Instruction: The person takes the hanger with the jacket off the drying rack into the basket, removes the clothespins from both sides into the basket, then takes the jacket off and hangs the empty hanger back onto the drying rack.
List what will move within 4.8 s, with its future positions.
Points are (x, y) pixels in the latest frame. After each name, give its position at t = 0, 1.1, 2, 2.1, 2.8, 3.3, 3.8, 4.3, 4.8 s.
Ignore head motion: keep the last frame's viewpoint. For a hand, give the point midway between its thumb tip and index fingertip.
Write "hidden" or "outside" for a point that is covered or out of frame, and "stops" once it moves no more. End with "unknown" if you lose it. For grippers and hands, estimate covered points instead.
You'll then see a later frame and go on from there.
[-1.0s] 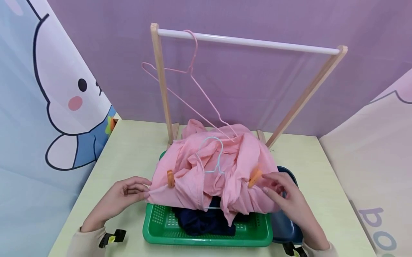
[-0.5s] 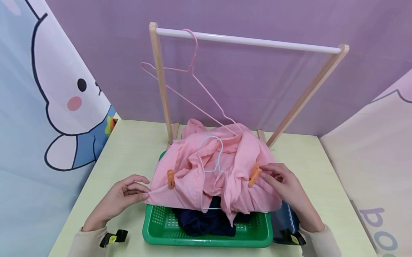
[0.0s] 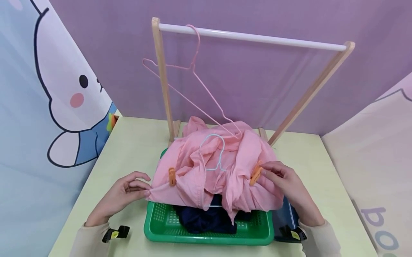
orange clothespin: (256, 175) (264, 171) (292, 175) (292, 175) hidden hidden (284, 181) stops
right hand: (261, 169) (271, 166) (292, 177) (291, 178) (276, 175) (230, 176) (178, 174) (170, 175) (170, 175)

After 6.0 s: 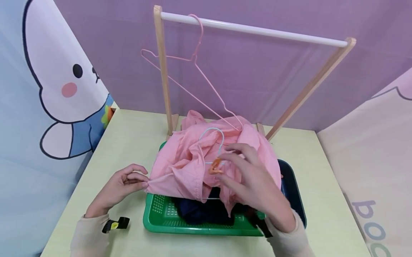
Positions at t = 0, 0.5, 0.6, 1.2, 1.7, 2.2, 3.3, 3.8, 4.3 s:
orange clothespin: (216, 167) (250, 181) (250, 181) (250, 181) hidden hidden hidden (242, 220) (265, 196)
right hand: (216, 169) (261, 170) (258, 172) (251, 202) (239, 220) (238, 214) (233, 212) (244, 220) (266, 199)

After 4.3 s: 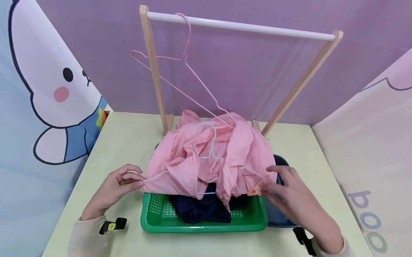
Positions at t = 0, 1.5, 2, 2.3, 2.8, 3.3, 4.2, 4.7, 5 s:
light blue wire hanger: (210, 158) (210, 158) (211, 159) (212, 159) (215, 157) (213, 157) (213, 158) (204, 157) (195, 155)
orange clothespin: (255, 191) (281, 186) hidden hidden hidden hidden hidden hidden hidden
left hand: (140, 179) (139, 180) (139, 181) (143, 180) (159, 171) (177, 163) (170, 160) (159, 160) (149, 158)
right hand: (262, 194) (272, 173) (251, 175) (251, 176) (252, 173) (250, 173) (236, 167) (237, 169) (239, 169)

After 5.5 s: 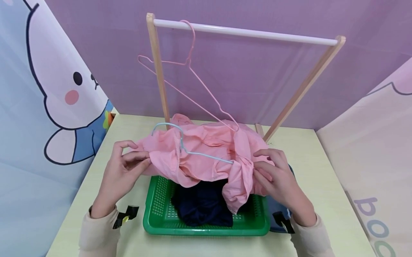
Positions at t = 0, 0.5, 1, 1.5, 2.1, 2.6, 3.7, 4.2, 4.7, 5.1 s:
pink jacket: (206, 155) (206, 152) (207, 151) (207, 153) (212, 157) (218, 161) (217, 163) (216, 167) stops
light blue wire hanger: (184, 152) (173, 146) (172, 142) (185, 144) (217, 153) (250, 156) (309, 154) (310, 136) (290, 106) (284, 84)
left hand: (141, 155) (134, 153) (134, 150) (145, 151) (172, 156) (203, 161) (163, 170) (147, 181) (148, 185) (148, 186)
right hand: (251, 170) (262, 172) (250, 180) (244, 188) (237, 158) (257, 157) (324, 153) (325, 134) (305, 105) (298, 82)

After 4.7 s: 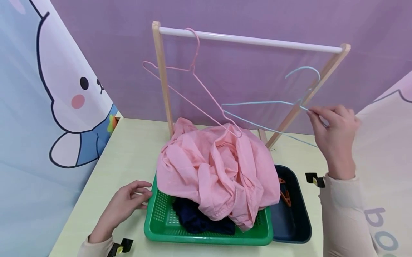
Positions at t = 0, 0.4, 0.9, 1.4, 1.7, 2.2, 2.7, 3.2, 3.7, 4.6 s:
light blue wire hanger: (294, 113) (288, 91) (276, 81) (267, 89) (271, 89) (265, 89) stops
right hand: (309, 111) (302, 89) (288, 79) (282, 84) (283, 85) (275, 109) (255, 146) (256, 151) (252, 153) (232, 175)

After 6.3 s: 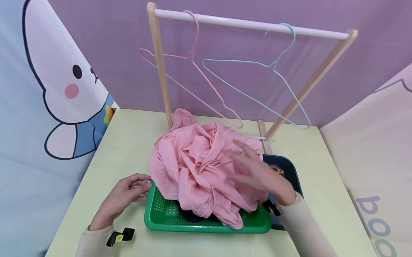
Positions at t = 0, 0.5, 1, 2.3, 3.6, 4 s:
right hand: (224, 165) (231, 159) (210, 168) (174, 158) (189, 187) (190, 183)

